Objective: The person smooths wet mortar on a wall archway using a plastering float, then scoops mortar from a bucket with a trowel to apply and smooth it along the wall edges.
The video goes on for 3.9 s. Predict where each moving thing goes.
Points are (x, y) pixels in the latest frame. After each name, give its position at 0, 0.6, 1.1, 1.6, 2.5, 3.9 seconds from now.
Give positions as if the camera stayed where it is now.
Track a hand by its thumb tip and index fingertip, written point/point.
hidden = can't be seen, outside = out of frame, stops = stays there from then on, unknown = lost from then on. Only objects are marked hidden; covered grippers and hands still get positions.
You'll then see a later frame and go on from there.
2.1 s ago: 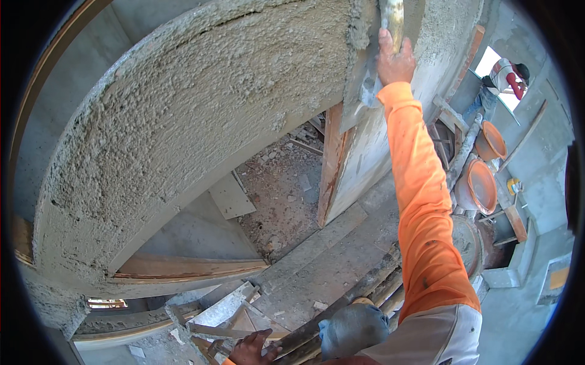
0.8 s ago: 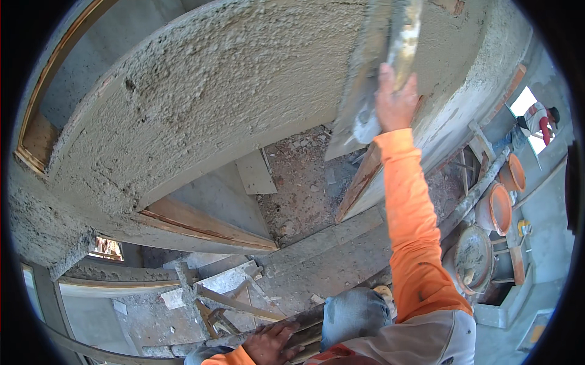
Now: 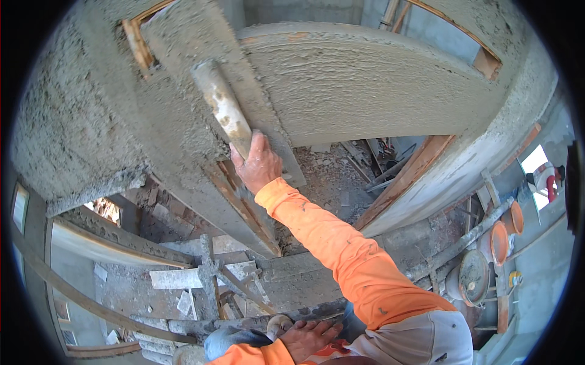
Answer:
long plastering float: (227, 105) (256, 90) (198, 166) (387, 87) (475, 135) (479, 138)
left hand: (326, 338)/(340, 324) (333, 342)/(334, 316) (333, 344)/(336, 322) (348, 330)/(345, 307) (339, 303)/(327, 287) (340, 292)/(330, 276)
right hand: (235, 149)/(256, 135) (257, 134)/(282, 121) (218, 188)/(232, 174) (376, 114)/(392, 112) (479, 132)/(469, 137) (480, 132)/(477, 136)

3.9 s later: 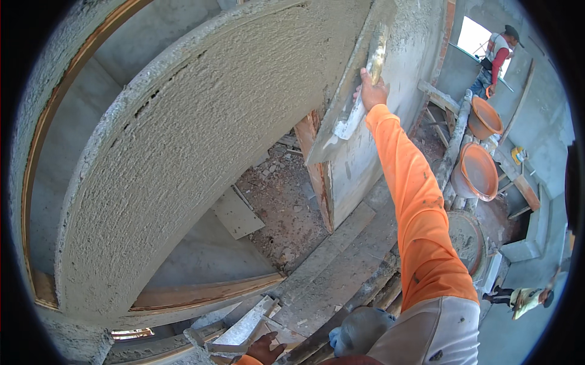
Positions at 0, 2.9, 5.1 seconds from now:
long plastering float: (367, 73) (359, 55) (505, 221)
right hand: (362, 65)/(366, 72) (339, 87)/(355, 90) (438, 265)/(449, 261)

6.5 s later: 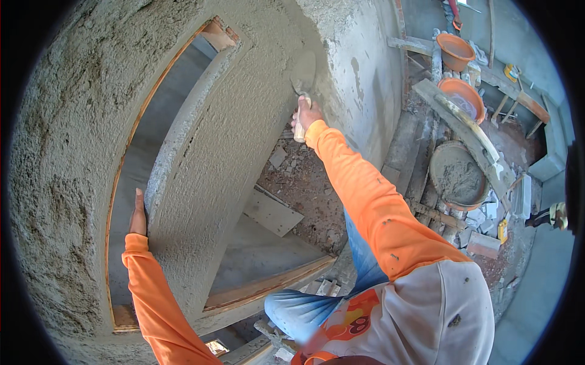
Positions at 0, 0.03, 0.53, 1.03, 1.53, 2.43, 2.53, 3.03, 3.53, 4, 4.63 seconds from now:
wooden-handled trowel: (303, 91) (302, 91) (301, 93) (306, 102) (300, 94) (309, 99) (304, 91) (307, 82) (306, 57) (380, 144) (479, 181)
right hand: (299, 98)/(300, 105) (301, 96)/(302, 103) (300, 100)/(302, 107) (306, 105)/(309, 112) (304, 102)/(310, 107) (309, 104)/(312, 115) (303, 96)/(314, 100) (304, 86)/(321, 83) (309, 65)/(321, 68) (373, 149)/(376, 149) (490, 189)/(496, 186)

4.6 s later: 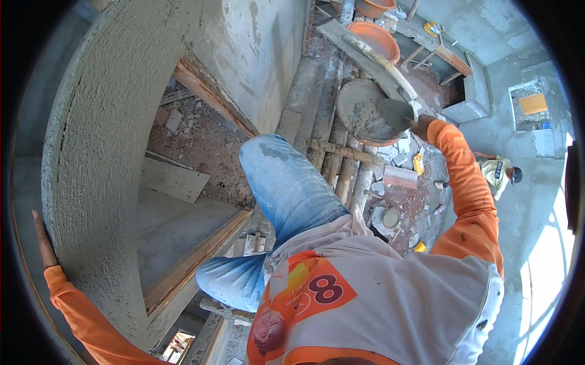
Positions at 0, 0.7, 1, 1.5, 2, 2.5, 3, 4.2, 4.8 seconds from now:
wooden-handled trowel: (405, 119) (377, 132) (372, 126) (362, 88) (176, 83) (374, 130) (372, 131) (364, 122) (384, 94)
left hand: (35, 218)/(37, 213) (36, 211)/(38, 207) (36, 211)/(42, 211) (36, 210)/(44, 212) (37, 223)/(45, 226) (32, 220)/(37, 218) (33, 218)/(37, 216) (34, 217)/(37, 212) (39, 211)/(45, 209)
right hand: (412, 128)/(419, 125) (381, 140)/(377, 144) (382, 131)/(372, 138) (375, 94)/(358, 90) (192, 98)/(203, 92) (374, 126)/(371, 131) (380, 135)/(374, 143) (367, 118)/(361, 124) (397, 100)/(381, 100)

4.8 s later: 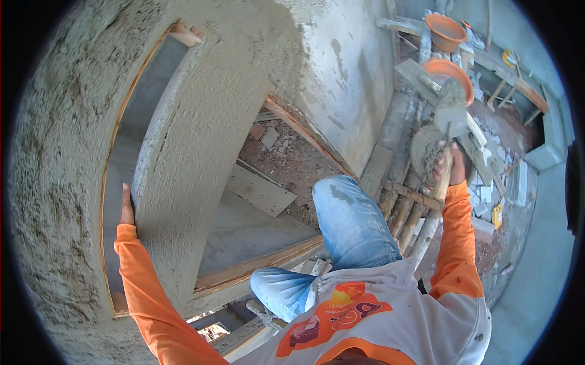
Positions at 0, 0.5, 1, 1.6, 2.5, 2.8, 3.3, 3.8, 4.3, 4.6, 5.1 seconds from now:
long plastering float: (468, 123) (468, 123) (468, 123) (468, 123) (468, 123) (468, 123) (468, 123) (447, 99) (435, 54) (341, 38) (305, 44)
wooden-handled trowel: (449, 137) (339, 124) (441, 181) (445, 146) (434, 181) stops
right hand: (456, 144)/(441, 144) (359, 135)/(360, 121) (440, 173)/(433, 180) (449, 151)/(437, 155) (433, 176)/(428, 186) (437, 178)/(432, 191) (432, 189)/(444, 197) (445, 106)/(455, 95) (444, 66)/(456, 58) (344, 58)/(353, 51) (310, 62)/(320, 53)

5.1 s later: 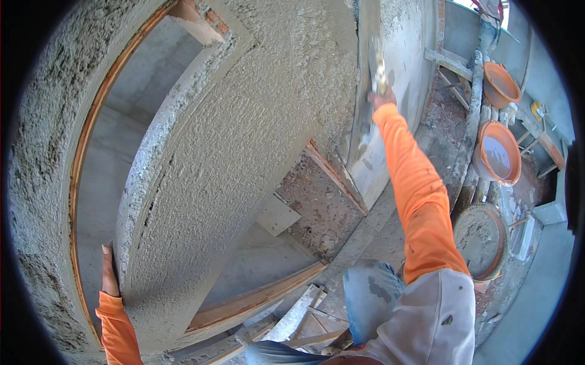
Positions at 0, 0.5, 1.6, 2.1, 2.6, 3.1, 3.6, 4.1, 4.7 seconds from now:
long plastering float: (373, 73) (367, 40) (351, 65) (354, 20) (341, 45) (340, 139) (471, 42) (413, 162) (459, 170)
right hand: (370, 95)/(382, 86) (356, 1)/outside (361, 96)/(372, 76) outside (348, 68)/(362, 52) (352, 165)/(364, 146) (455, 51)/(477, 46) (412, 165)/(422, 144) (443, 162)/(452, 155)

